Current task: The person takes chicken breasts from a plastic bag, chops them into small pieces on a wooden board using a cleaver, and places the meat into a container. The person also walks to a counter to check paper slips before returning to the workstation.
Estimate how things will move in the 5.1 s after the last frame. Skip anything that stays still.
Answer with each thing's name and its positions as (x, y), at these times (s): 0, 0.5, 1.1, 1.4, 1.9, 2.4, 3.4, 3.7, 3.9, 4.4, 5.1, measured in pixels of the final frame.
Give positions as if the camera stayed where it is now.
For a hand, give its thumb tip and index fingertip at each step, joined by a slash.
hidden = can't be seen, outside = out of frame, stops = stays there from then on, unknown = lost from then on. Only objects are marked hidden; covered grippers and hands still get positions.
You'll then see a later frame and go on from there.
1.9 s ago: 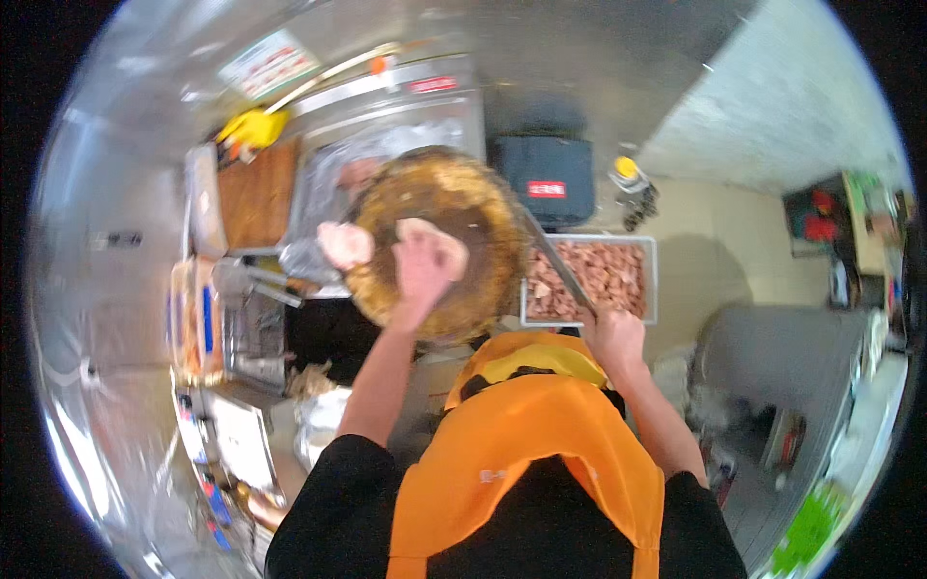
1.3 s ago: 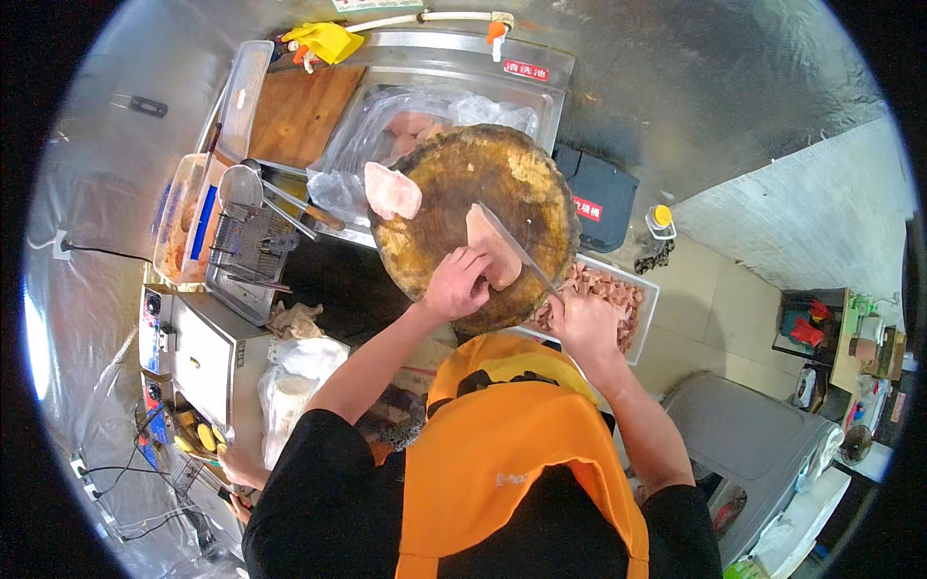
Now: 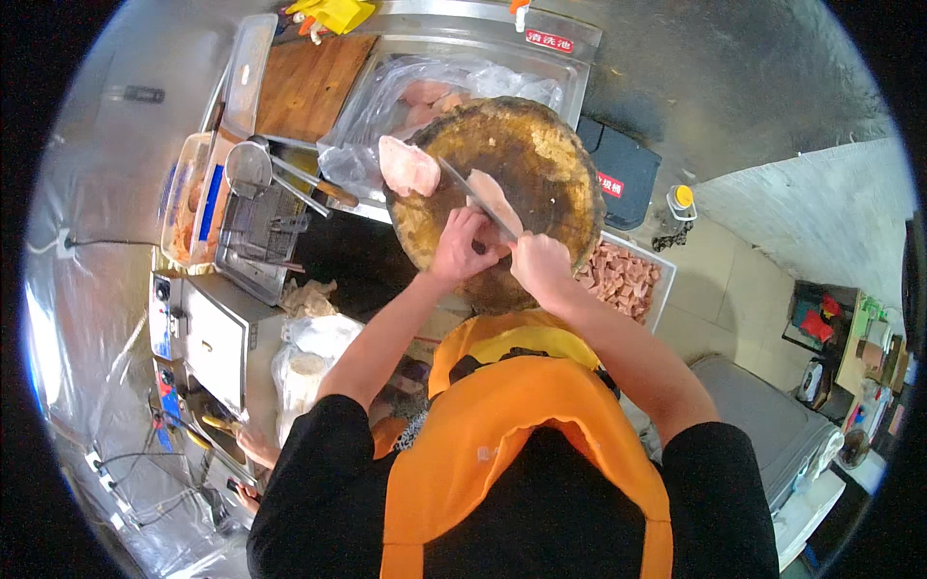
steel cleaver: (479, 200) (580, 283) (531, 231) (503, 194) (549, 225) (495, 210) (694, 277) (666, 253) (627, 237) (542, 215) (509, 209)
raw chicken breast: (492, 206) (499, 214) (527, 230) (530, 222) (535, 227) (536, 231) hidden hidden hidden hidden hidden
raw chicken breast: (408, 166) (408, 166) (408, 166) (408, 166) (408, 166) (408, 166) (408, 166) (415, 154) (469, 176) (500, 219) (501, 217)
left hand: (497, 248)/(488, 224) (483, 240)/(493, 201) (511, 252)/(512, 224) (519, 262)/(520, 237) (505, 252)/(507, 240) (500, 276)/(508, 262) (513, 162)/(485, 140) (436, 184)/(422, 150) (473, 195)/(457, 169) (494, 244)/(501, 222) (493, 239)/(501, 219)
right hand: (511, 246)/(525, 251) (608, 329)/(620, 333) (568, 297)/(571, 299) (541, 253)/(544, 254) (566, 286)/(580, 297) (519, 269)/(526, 277) (695, 330)/(698, 343) (667, 307)/(672, 317) (637, 297)/(647, 306) (564, 271)/(580, 285) (542, 261)/(559, 270)

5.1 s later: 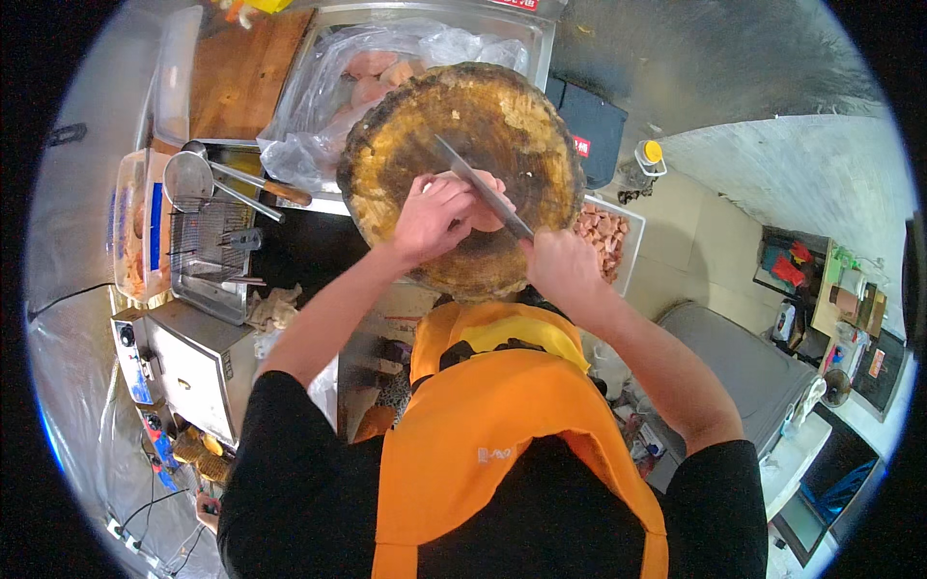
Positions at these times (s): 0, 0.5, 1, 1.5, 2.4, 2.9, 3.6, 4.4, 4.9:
steel cleaver: (482, 190) (495, 221) (485, 198) (464, 177) (502, 201) (466, 163) (460, 164) (476, 209) (452, 186)
raw chicken breast: (475, 200) (470, 195) (470, 195) (468, 192) (498, 210) (483, 184) (470, 169) stops
left hand: (467, 223)/(475, 202) (478, 204)/(480, 192) (467, 188)/(466, 169) (455, 184)/(440, 140) (474, 224)/(480, 201) (477, 210)/(469, 181) (462, 188)/(451, 163) (444, 219)/(446, 202) (470, 232)/(469, 208)
right hand: (525, 245)/(543, 251) (510, 248)/(529, 257) (489, 218)/(505, 222) (489, 221)/(497, 221) (542, 263)/(552, 273) (500, 217)/(515, 227) (499, 228)/(504, 226) (528, 253)/(536, 255) (494, 230)/(507, 231)

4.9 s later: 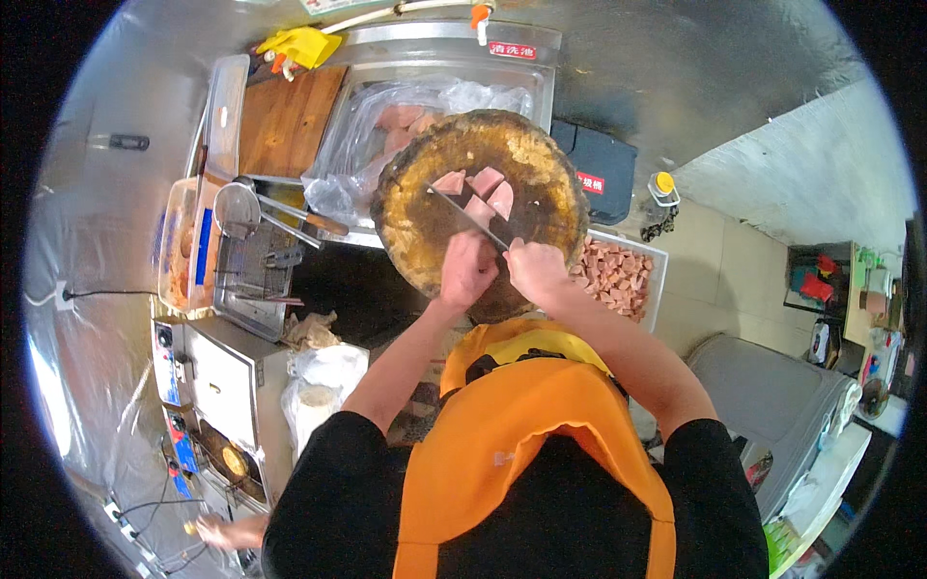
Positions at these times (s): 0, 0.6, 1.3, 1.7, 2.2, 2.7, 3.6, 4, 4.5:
steel cleaver: (469, 217) (596, 256) (530, 227) (554, 240) (560, 250) (556, 247) stops
raw chicken breast: (477, 200) (576, 252) hidden hidden hidden hidden hidden hidden hidden
raw chicken breast: hidden hidden hidden (411, 158) (417, 159) (413, 153) (394, 127) (466, 177) (485, 244)
left hand: (489, 260)/(485, 237) (576, 272)/(572, 227) (365, 144)/(359, 141) (409, 163)/(397, 157) (421, 157)/(412, 146) (418, 155)/(413, 144) (386, 133)/(392, 131) (409, 135)/(414, 134) (411, 184)/(417, 170)
right hand: (508, 255)/(520, 256) (622, 311)/(626, 315) (555, 284)/(563, 288) (565, 291)/(575, 305) stops

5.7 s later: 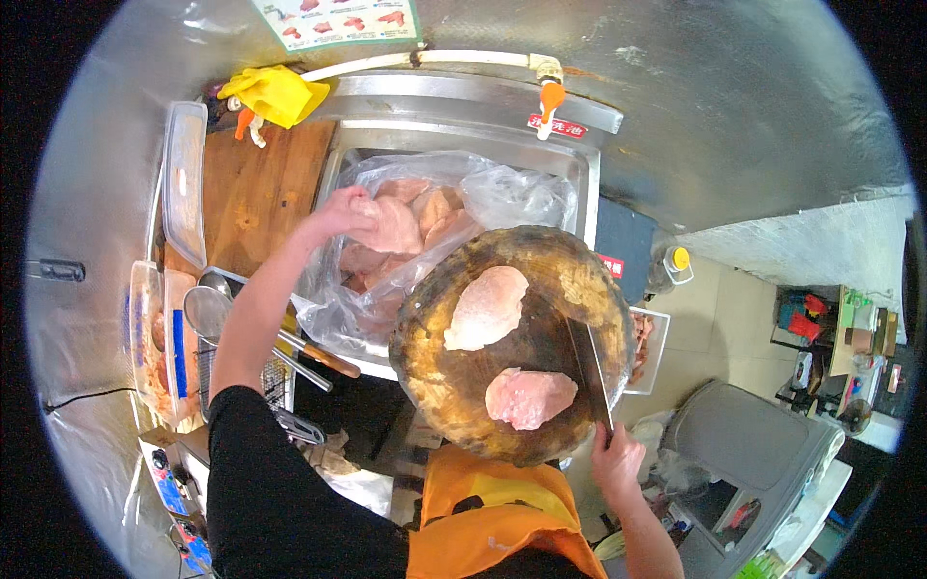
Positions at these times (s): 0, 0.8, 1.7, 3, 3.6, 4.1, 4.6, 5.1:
raw chicken breast: (385, 224) (539, 308) stops
raw chicken breast: hidden hidden hidden (378, 245) (442, 363) stops
raw chicken breast: hidden hidden hidden (387, 210) (432, 303) stops
left hand: (380, 234)/(380, 212) (429, 223)/(427, 203) (369, 275)/(371, 256) (386, 241)/(379, 215) (424, 308)/(394, 261) (387, 285)/(379, 284) (390, 272)/(379, 253) (389, 294)/(377, 282)

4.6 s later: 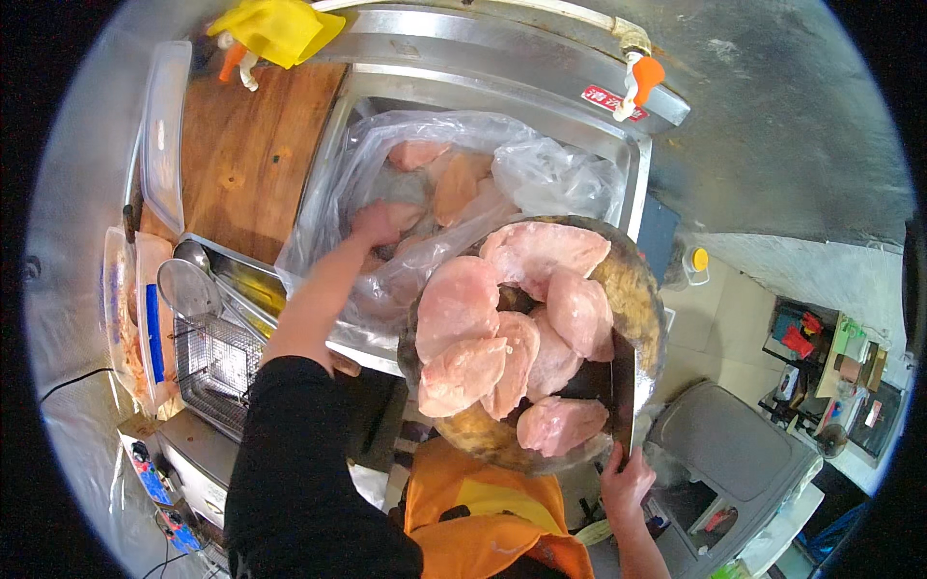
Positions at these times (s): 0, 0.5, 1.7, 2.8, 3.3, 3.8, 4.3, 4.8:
steel cleaver: (623, 388) (617, 391) (617, 391) (639, 398) (645, 388) (633, 401) (614, 415) (588, 391)
raw chicken breast: (579, 313) (579, 313) (579, 313) (569, 337) (614, 363) (596, 385) stops
raw chicken breast: hidden hidden (396, 187) (632, 378) stops
raw chicken breast: hidden hidden (382, 237) (598, 462) stops
left hand: (396, 239)/(384, 217) (392, 263)/(379, 249) (389, 207)/(386, 199) (589, 363)/(571, 334) (592, 393)/(614, 374) (574, 418)/(593, 402) (582, 425)/(592, 410) (580, 425)/(588, 410)
right hand: (618, 445)/(622, 458) (613, 447)/(617, 462) (613, 447)/(618, 460) (637, 439)/(636, 442) (637, 435)/(637, 437) (637, 445)/(642, 447) (636, 461)/(638, 458) (607, 438)/(611, 437)

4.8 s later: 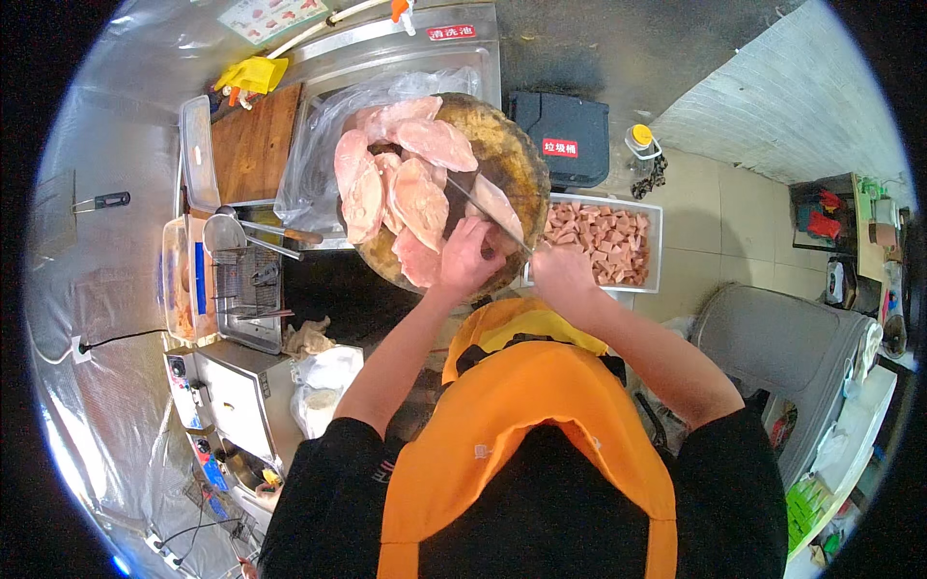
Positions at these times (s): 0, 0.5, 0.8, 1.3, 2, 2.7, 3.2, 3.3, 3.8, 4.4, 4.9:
steel cleaver: (490, 216) (567, 277) (576, 230) (502, 221) (621, 228) (569, 206) (501, 212) (506, 212) (506, 222) (508, 228) (598, 255)
raw chicken breast: (495, 213) (499, 215) (508, 217) (510, 224) (565, 238) hidden hidden hidden hidden hidden hidden
raw chicken breast: (420, 201) (420, 201) (420, 201) (420, 201) (420, 201) (501, 225) stops
left hand: (499, 254)/(494, 231) (492, 242)/(492, 208) (507, 239)/(490, 207) (501, 254)/(496, 227) (540, 236)/(542, 197) (490, 252)/(492, 230) (492, 240)/(490, 215) (491, 240)/(490, 215) (490, 218)/(485, 201) (486, 223)/(498, 208) (497, 231)/(492, 200)
right hand: (534, 265)/(542, 266) (608, 317)/(618, 320) (600, 286)/(611, 294) (544, 287)/(546, 288) (635, 283)/(645, 294) (601, 265)/(612, 275) (559, 267)/(565, 272) (561, 268)/(562, 271) (548, 265)/(550, 268) (536, 267)/(538, 267) (622, 312)/(631, 318)

